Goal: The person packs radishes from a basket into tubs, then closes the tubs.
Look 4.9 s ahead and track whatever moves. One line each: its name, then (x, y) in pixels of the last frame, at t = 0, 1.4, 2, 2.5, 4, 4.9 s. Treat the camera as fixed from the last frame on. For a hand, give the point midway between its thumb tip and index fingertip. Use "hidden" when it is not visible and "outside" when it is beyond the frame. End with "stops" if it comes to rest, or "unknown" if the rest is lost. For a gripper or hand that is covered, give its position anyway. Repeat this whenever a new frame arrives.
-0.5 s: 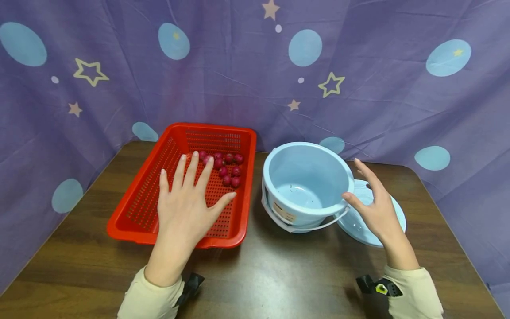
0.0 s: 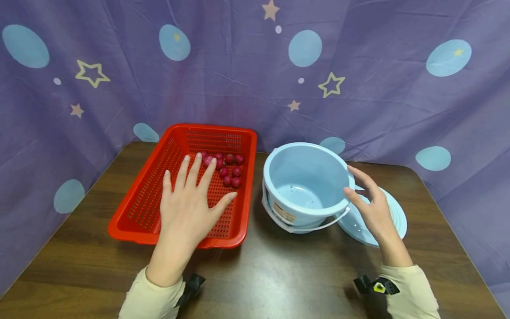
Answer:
small red radish: (236, 183) (236, 183) (236, 183) (236, 183) (232, 166) (252, 153)
left hand: (219, 177) (227, 178) (230, 180) (231, 184) (226, 166) (247, 155)

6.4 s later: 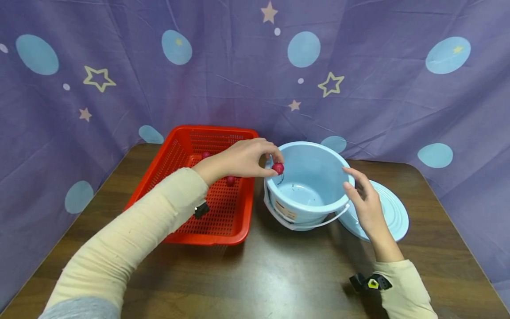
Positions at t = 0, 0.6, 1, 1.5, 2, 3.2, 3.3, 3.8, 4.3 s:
small red radish: (230, 181) (230, 181) (230, 181) (230, 181) (230, 181) (233, 180) (234, 180) (235, 179) (241, 159)
left hand: (274, 170) (267, 161) (250, 158) (236, 160) (233, 170) (228, 181) (229, 181) (230, 181) (234, 162)

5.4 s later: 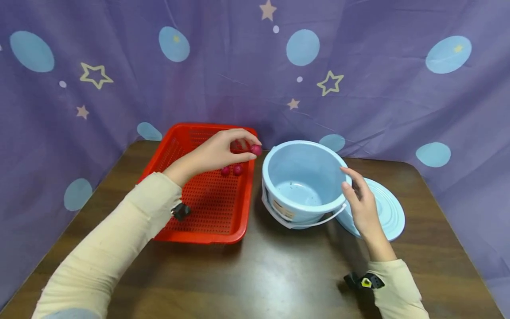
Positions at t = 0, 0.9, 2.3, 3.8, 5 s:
small red radish: (256, 150) (280, 163) hidden (293, 186) (293, 186)
small red radish: (226, 170) (226, 170) (226, 170) (225, 168) (234, 161)
left hand: (252, 152) (276, 164) (252, 150) (225, 169) (231, 163)

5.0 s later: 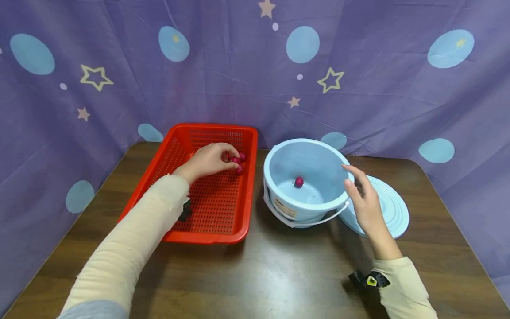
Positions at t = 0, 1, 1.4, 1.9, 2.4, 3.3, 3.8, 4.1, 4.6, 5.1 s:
small red radish: (235, 160) (265, 145) (282, 154) (286, 173) (285, 175) (317, 198) stops
left hand: (232, 163) (262, 147) (280, 158) (283, 176) (284, 178) (251, 150) (237, 156) (236, 161) (237, 169) (235, 169)

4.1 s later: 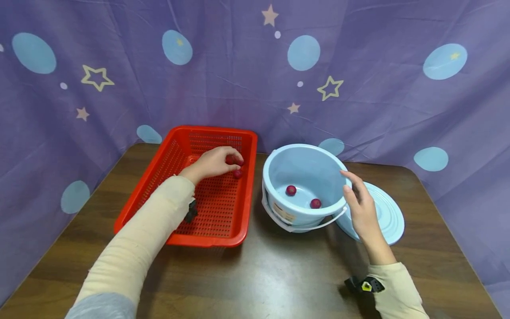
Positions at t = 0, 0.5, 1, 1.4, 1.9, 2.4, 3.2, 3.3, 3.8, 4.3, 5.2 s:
small red radish: (237, 174) (237, 174) (238, 172) (238, 174) (236, 175) (236, 163) (240, 156) (242, 155) (259, 159) (277, 173) (288, 181)
left hand: (235, 164) (236, 172) (234, 173) (234, 174) (232, 177) (233, 165) (236, 158) (239, 158) (255, 162) (274, 176) (284, 184)

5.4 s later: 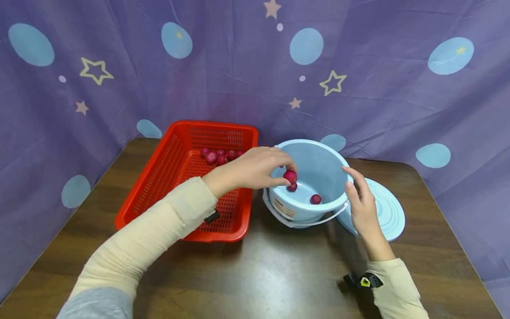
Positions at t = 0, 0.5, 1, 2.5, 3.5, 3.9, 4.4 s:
left hand: (286, 180) (287, 180) (282, 170) (231, 150) (220, 156) (221, 160) (220, 162)

